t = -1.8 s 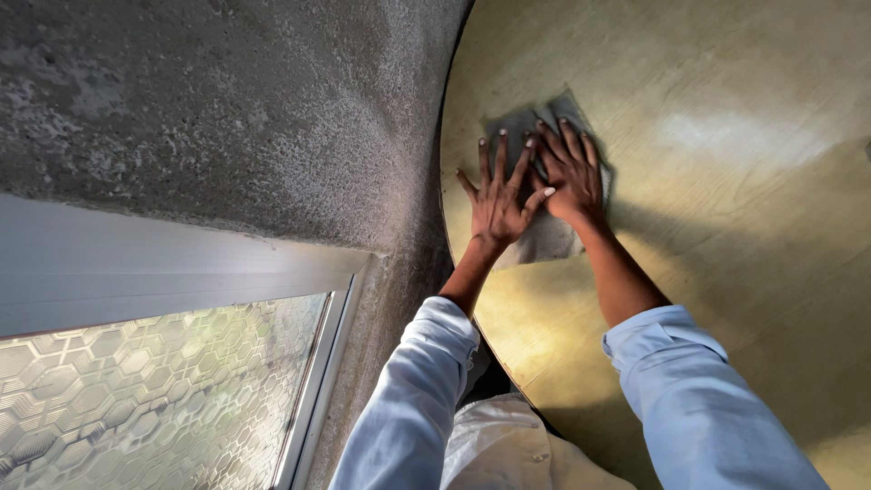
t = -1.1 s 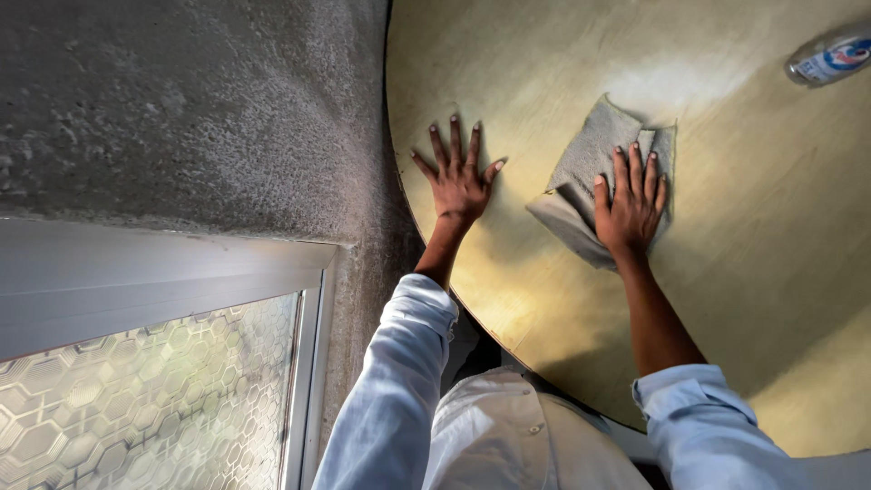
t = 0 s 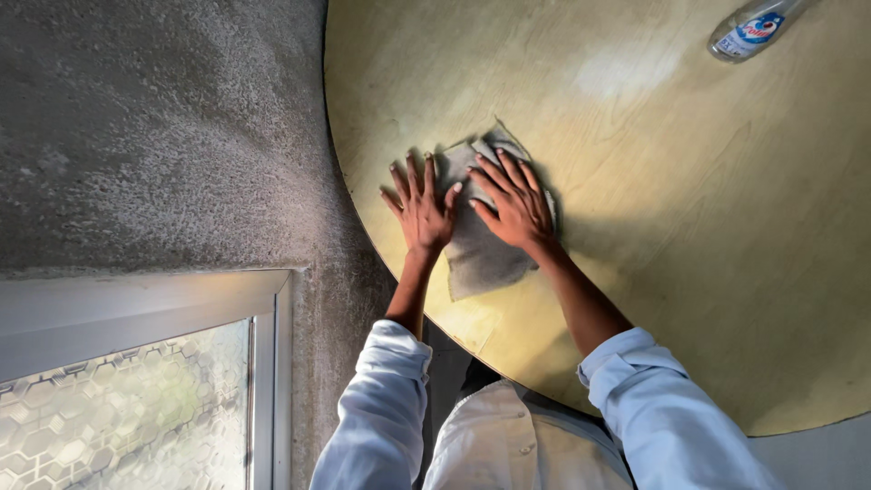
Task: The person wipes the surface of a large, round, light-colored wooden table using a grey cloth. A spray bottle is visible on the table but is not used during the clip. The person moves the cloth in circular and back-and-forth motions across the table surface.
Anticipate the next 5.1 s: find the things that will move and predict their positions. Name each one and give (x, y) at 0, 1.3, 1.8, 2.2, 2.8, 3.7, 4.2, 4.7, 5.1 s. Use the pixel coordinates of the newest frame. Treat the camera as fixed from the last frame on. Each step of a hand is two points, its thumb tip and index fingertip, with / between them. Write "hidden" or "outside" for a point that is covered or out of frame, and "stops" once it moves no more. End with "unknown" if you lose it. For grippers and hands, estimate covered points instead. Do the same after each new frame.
grey cloth: (493, 211) (561, 336) (537, 289) (580, 260) (643, 334) (631, 264) (697, 261) (637, 340) (631, 262)
left hand: (457, 185)/(427, 157) (502, 241)/(470, 214) (524, 246)/(479, 221) (531, 262)/(488, 231) (533, 263)/(490, 226) (531, 266)/(490, 230) (527, 264)/(495, 236) (579, 291)/(539, 267) (580, 299)/(536, 269)
right hand: (473, 203)/(474, 171) (532, 356)/(517, 325) (509, 292)/(497, 256) (566, 252)/(569, 218) (626, 342)/(636, 308) (597, 260)/(599, 217) (661, 281)/(658, 234) (606, 371)/(584, 341) (599, 266)/(586, 230)

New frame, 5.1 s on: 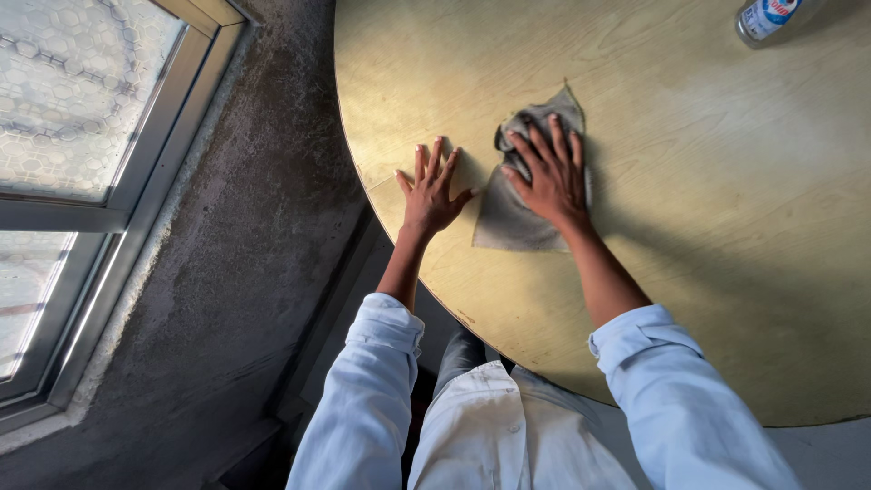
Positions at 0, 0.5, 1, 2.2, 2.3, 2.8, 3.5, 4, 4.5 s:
grey cloth: (536, 180) (586, 243) (492, 252) (514, 263) (525, 254) (610, 246) (593, 348) (617, 283) (679, 317)
left hand: (478, 193)/(457, 146) (475, 214)/(456, 166) (464, 224)/(452, 190) (467, 269)/(452, 232) (471, 275)/(455, 238) (522, 298)/(491, 252) (529, 294)/(518, 257) (531, 290)/(517, 256) (531, 287)/(518, 254)
right hand: (506, 167)/(515, 129) (560, 236)/(579, 202) (460, 257)/(473, 220) (491, 267)/(491, 232) (497, 256)/(493, 224) (584, 239)/(586, 205) (564, 355)/(560, 322) (592, 286)/(588, 252) (651, 315)/(664, 284)

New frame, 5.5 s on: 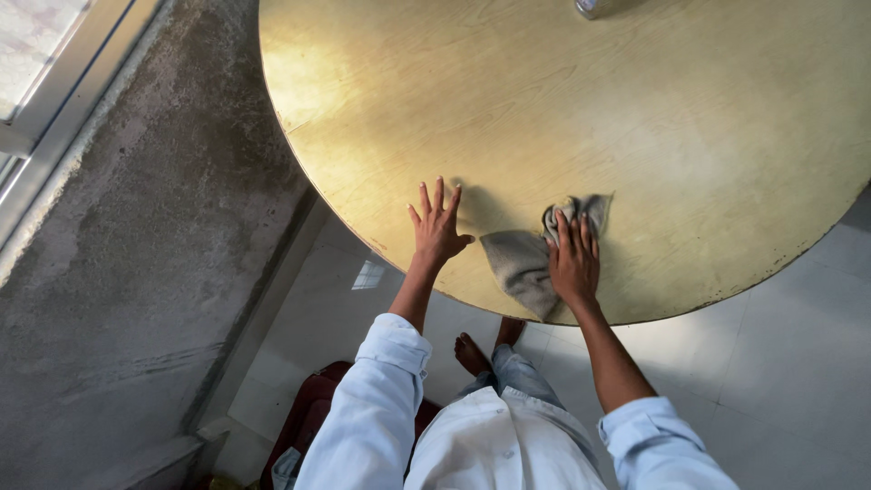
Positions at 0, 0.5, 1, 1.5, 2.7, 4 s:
grey cloth: (548, 253) (595, 245) (561, 212) (646, 216) (640, 184) (674, 195)
left hand: (471, 243)/(459, 185) (497, 250)/(492, 187) (496, 248)/(493, 178) (518, 251)/(490, 174) (518, 253)/(492, 170) (520, 248)/(496, 166)
right hand: (550, 240)/(560, 212) (588, 212)/(619, 184) (513, 229)/(518, 190) (604, 220)/(608, 185) (597, 194)/(595, 156) (635, 203)/(659, 166)

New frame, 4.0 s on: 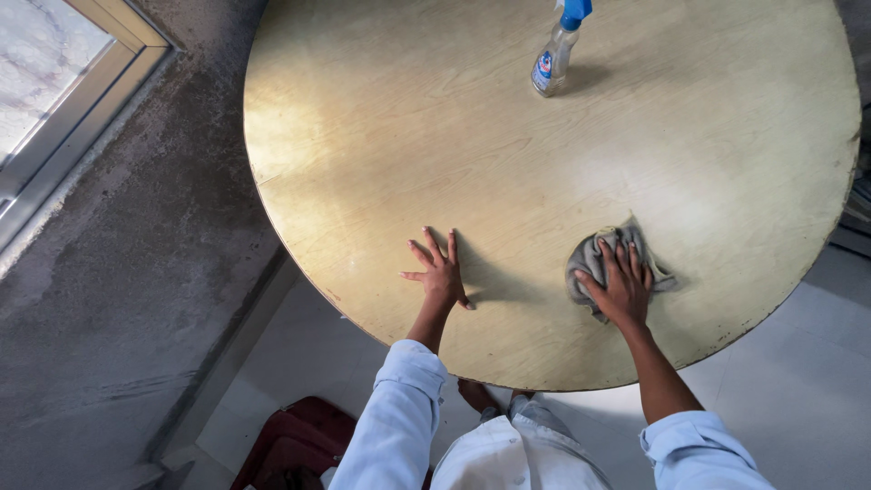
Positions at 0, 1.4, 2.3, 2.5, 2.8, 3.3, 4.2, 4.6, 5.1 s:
grey cloth: (615, 269) (619, 251) (625, 231) (627, 197) (637, 176) (661, 263) (717, 242) (712, 202) (717, 249)
left hand: (470, 309)/(450, 229) (487, 275)/(468, 220) (564, 232)/(557, 204) (565, 231)/(556, 203) (564, 232)/(555, 204) (565, 237)/(557, 209) (649, 197)/(631, 170) stops
right hand: (579, 274)/(603, 240) (585, 249)/(593, 220) (584, 230)/(579, 203) (587, 197)/(582, 172) (600, 172)/(601, 147) (625, 260)/(635, 234) (693, 219)/(708, 194) (678, 185)/(692, 157) (682, 253)/(683, 225)

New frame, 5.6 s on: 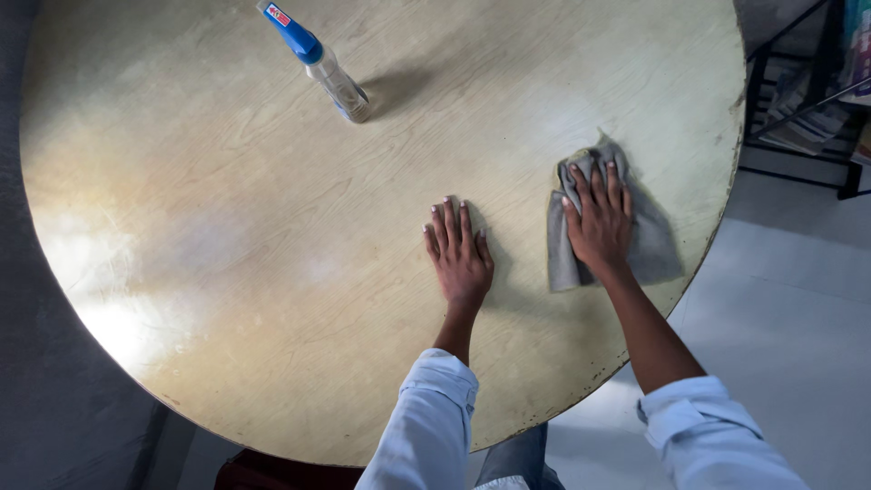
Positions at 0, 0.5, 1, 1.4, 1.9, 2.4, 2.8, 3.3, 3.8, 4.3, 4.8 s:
grey cloth: (606, 220) (545, 231) (627, 233) (587, 193) (606, 269) (617, 155) (530, 128) (448, 149) (521, 109) (633, 168) (664, 217)
left hand: (480, 231)/(462, 203) (481, 233)/(464, 202) (481, 233)/(463, 203) (481, 232)/(463, 204) (481, 233)/(463, 203) (479, 232)/(461, 201) (479, 232)/(458, 202) (479, 233)/(453, 205) (477, 231)/(451, 202) (477, 227)/(452, 203) (555, 126)/(525, 100)
right hand: (567, 199)/(576, 166) (497, 236)/(494, 202) (596, 217)/(603, 187) (534, 184)/(551, 148) (566, 266)/(573, 232) (571, 149)/(584, 112) (483, 139)/(485, 99) (415, 185)/(392, 161) (491, 118)/(483, 88) (603, 163)/(611, 130) (635, 204)/(651, 174)

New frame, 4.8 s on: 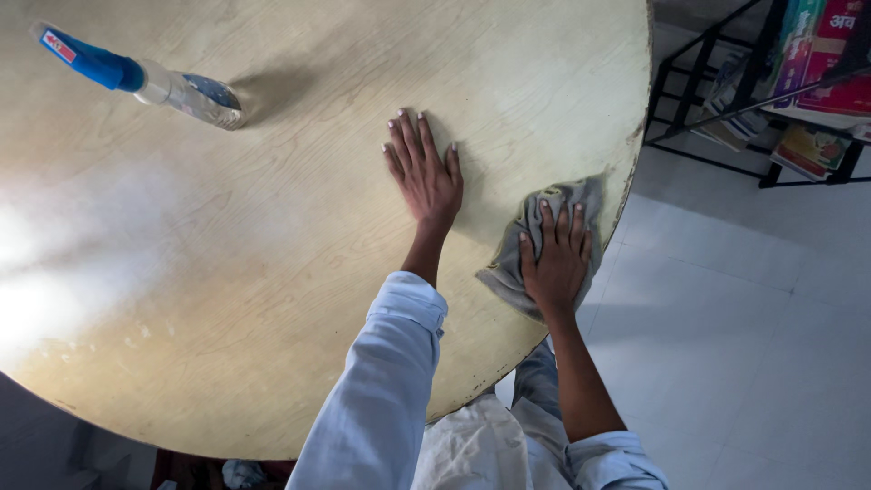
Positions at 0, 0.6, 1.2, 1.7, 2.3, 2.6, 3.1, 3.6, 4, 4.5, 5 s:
grey cloth: (550, 249) (532, 99) (435, 56) (531, 49) (598, 132) (574, 63) outside (413, 30) outside (577, 31) outside
left hand: (451, 145)/(419, 113) (450, 139)/(416, 108) (446, 147)/(413, 112) (448, 139)/(414, 109) (448, 137)/(414, 111) (448, 137)/(414, 107) (446, 134)/(411, 106) (445, 133)/(411, 107) (438, 128)/(409, 102) (452, 29)/(411, 12) (451, 30)/(409, 14)
right hand: (524, 234)/(544, 202) (489, 101)/(500, 55) (384, 84)/(363, 41) (492, 52)/(488, 13) (569, 125)/(581, 87) (530, 61)/(536, 14) (386, 38)/outside (385, 69)/(353, 44) (452, 25)/outside (557, 24)/outside outside

